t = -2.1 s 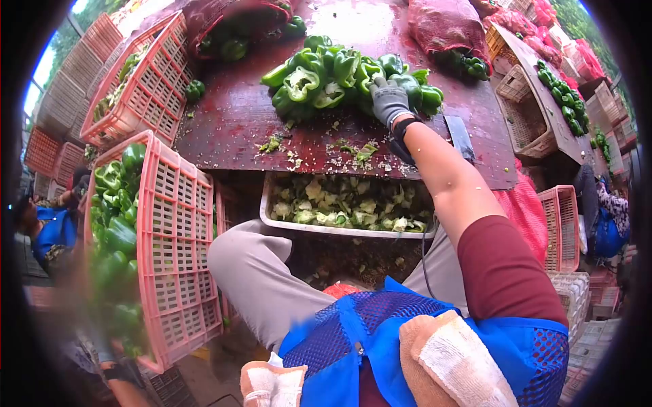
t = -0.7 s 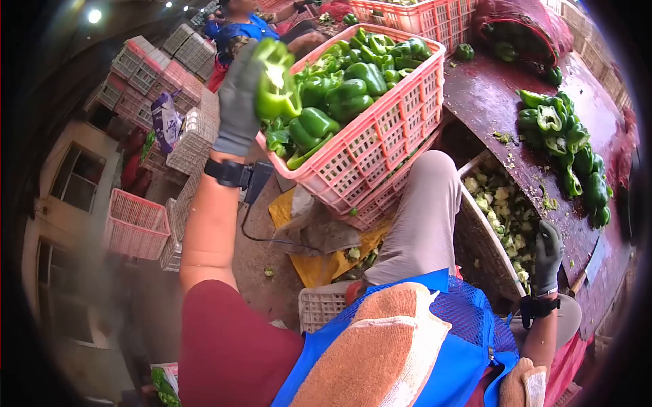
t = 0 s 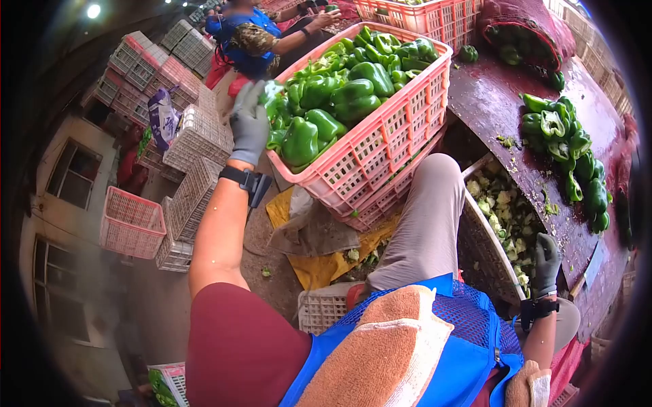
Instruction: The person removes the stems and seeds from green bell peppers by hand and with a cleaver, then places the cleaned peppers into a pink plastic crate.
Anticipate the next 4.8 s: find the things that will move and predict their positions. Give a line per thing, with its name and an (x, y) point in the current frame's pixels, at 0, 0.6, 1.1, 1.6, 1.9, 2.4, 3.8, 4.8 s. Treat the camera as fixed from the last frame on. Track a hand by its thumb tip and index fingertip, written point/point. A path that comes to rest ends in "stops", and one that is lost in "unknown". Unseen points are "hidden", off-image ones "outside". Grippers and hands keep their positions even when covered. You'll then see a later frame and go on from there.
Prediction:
large green pepper half: (595, 194) (595, 194) (591, 196) (569, 215) (554, 218) (378, 34) hidden hidden
green pepper half: hidden hidden hidden hidden (580, 227) (570, 223) (565, 243) (555, 223)
left hand: (259, 103)/(264, 86) (289, 117)/(290, 112) (442, 117)/(448, 98) (572, 205)/(572, 196) (559, 210)/(561, 201) (394, 23)/(380, 6) (553, 245)/(569, 234) (545, 210)/(550, 218)
right hand: (539, 246)/(540, 236) (585, 219)/(594, 211) (592, 200)/(602, 199) (582, 225)/(589, 213) (588, 235)/(583, 226) (578, 233)/(574, 221) (567, 234)/(569, 222) (567, 236)/(563, 219)

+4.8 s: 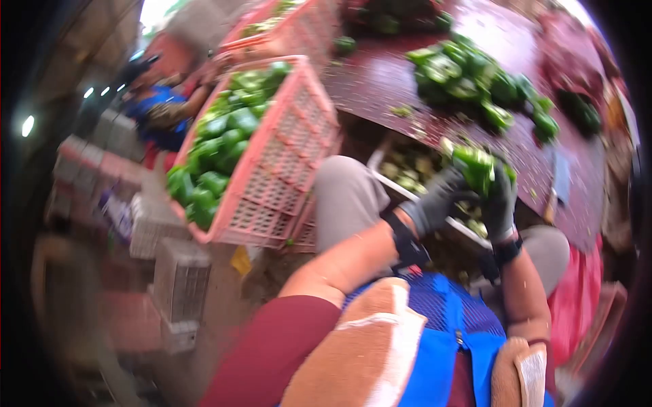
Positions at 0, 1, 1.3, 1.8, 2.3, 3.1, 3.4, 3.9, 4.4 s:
green pepper half: (475, 168) (251, 100) hidden hidden hidden hidden hidden hidden hidden
green pepper half: (496, 118) (496, 118) (496, 118) (484, 111) (469, 143) (493, 150) (491, 153) (481, 137) (498, 156)
green pepper piece: hidden hidden hidden hidden hidden hidden (518, 151) (505, 151) (519, 154)
left hand: (453, 161)/(468, 165) (243, 88)/(245, 79) (266, 92)/(271, 69) (271, 72)/(270, 54) (463, 148)/(462, 135) (491, 151)/(492, 129) (483, 159)/(478, 140) (482, 133)/(481, 131) (485, 171)/(492, 150)
right hand: (494, 174)/(483, 158) (494, 155)/(494, 145) (507, 130)/(515, 120) (491, 130)/(498, 115) (475, 168)/(482, 156) (497, 175)/(498, 164) (509, 172)/(509, 163) (506, 174)/(504, 166) (495, 155)/(500, 136)

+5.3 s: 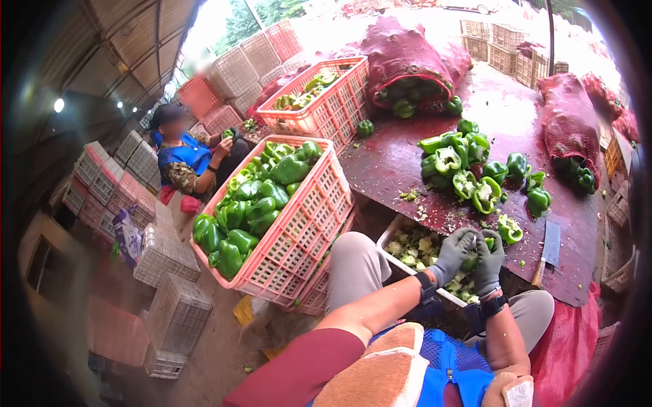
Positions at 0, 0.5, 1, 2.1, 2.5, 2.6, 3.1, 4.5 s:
green pepper half: (477, 250) (449, 233) hidden hidden hidden hidden hidden hidden
green pepper piece: (509, 229) (509, 229) (509, 229) (261, 126) hidden hidden hidden hidden
green pepper half: (487, 194) (487, 194) (487, 194) (483, 187) (482, 193) (475, 196) (461, 231) (327, 163)
left hand: (469, 233)/(474, 230) (446, 227)/(459, 208) (252, 175)/(258, 166) (272, 128)/(265, 115) (256, 160)/(252, 148) (298, 158)/(297, 141) (463, 249)/(462, 207) (327, 166)/(324, 147)
right hand: (482, 236)/(484, 233) (461, 219)/(464, 200) (523, 218)/(530, 207) (473, 190)/(482, 189) (474, 195)/(482, 186) (471, 196)/(473, 187) (489, 227)/(474, 222) (417, 209)/(418, 186)

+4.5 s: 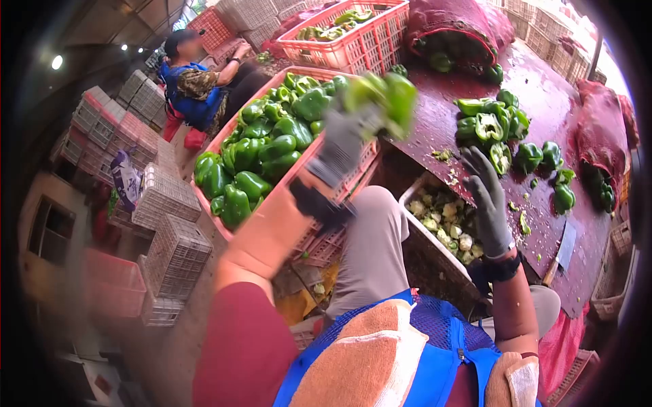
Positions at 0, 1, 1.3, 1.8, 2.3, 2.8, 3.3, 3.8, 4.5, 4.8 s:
green pepper half: (499, 158) (505, 172) (493, 195) (471, 159) (310, 83) hidden hidden hidden hidden hidden
green pepper half: (488, 128) (488, 128) (488, 128) (488, 128) (488, 128) (489, 138) (503, 191) (388, 75) hidden hidden
green pepper piece: hidden hidden hidden hidden hidden hidden (510, 173) (510, 173) (513, 167) (477, 188)
left hand: (377, 107)/(375, 83) (486, 173)/(479, 163) (500, 174)/(499, 171) (480, 136)/(482, 138) (311, 82)/(312, 77) (469, 127)/(465, 121) (501, 211)/(506, 173) (389, 95)/(391, 54) (440, 156)/(445, 138) (482, 182)/(483, 169)
right hand: (473, 180)/(474, 153) (503, 173)/(500, 171) (501, 197)/(492, 192) (492, 184)/(491, 190) (501, 165)/(510, 151) (485, 159)/(490, 149) (516, 190)/(501, 182) (493, 211)/(498, 209) (508, 180)/(511, 172) (480, 211)/(482, 197)

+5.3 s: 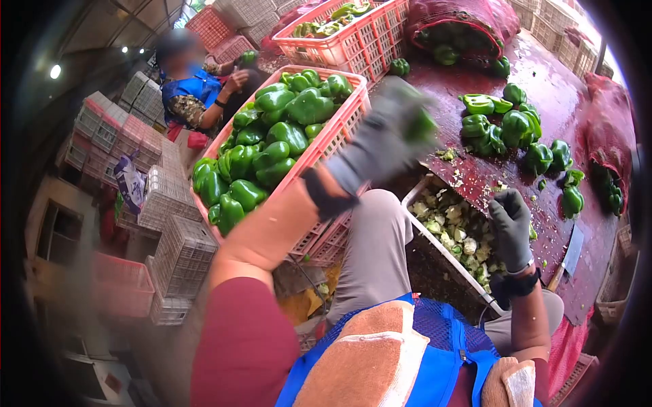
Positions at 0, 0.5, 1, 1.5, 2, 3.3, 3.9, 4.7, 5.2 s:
green pepper piece: (416, 122) (301, 101) hidden hidden hidden hidden hidden hidden hidden
large green pepper half: (475, 127) (475, 127) (484, 135) (516, 211) (508, 227) (541, 232) (540, 221) (496, 256) (471, 262)
green pepper half: (490, 141) (490, 141) (490, 141) (490, 141) (490, 141) (490, 141) (480, 131) (482, 183) (471, 219)
left hand: (435, 148)/(433, 108) (331, 110)/(329, 100) (475, 135)/(488, 121) (507, 202)/(519, 187) (512, 216)/(513, 205) (506, 249)/(515, 245) (480, 143)/(478, 126) (480, 173)/(489, 175) (479, 206)/(488, 203)
right hand: (493, 203)/(494, 204) (499, 226)/(499, 226) (503, 229)/(507, 216) (530, 197)/(520, 189) (521, 205)/(513, 202) (542, 221)/(535, 207) (547, 211)/(541, 191) (507, 244)/(519, 198) (482, 245)/(478, 216)

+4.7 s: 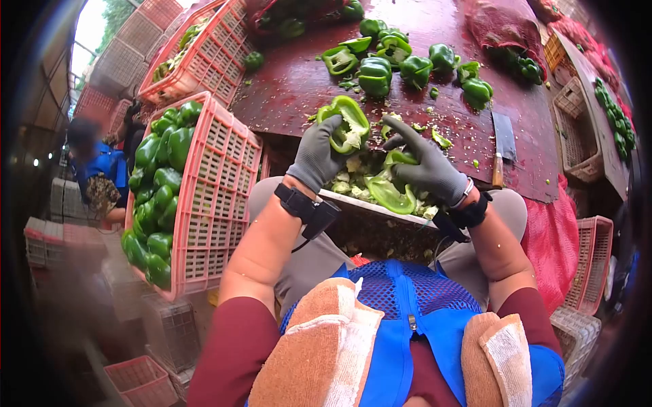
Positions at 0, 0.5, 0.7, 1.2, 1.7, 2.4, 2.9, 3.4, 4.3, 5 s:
large green pepper half: (393, 185) (367, 203) (365, 204) (375, 213) (363, 207) (126, 213) (137, 204) hidden hidden hidden
green pepper half: (344, 124) (330, 172) (334, 179) (346, 187) (303, 184) (132, 220) hidden hidden hidden hidden
green pepper half: (339, 60) (339, 60) (339, 60) (339, 60) (339, 60) (339, 60) (339, 60) (332, 64) (318, 72) (331, 106)
left hand: (336, 116)/(349, 113) (338, 148)/(353, 140) (330, 164)/(334, 141) (354, 189)/(355, 179) (313, 178)/(322, 146) (134, 219)/(132, 208) (137, 237)/(123, 210) (125, 201)/(119, 189) (294, 106)/(295, 97) (322, 103)/(322, 94)
right hand: (398, 167)/(386, 116) (368, 182)/(341, 158) (366, 186)/(352, 161) (372, 193)/(361, 169) (344, 189)/(333, 167) (109, 201)/(94, 204) (147, 235)/(136, 240) (153, 209)/(146, 193) (327, 73)/(334, 59) (332, 106)/(340, 88)

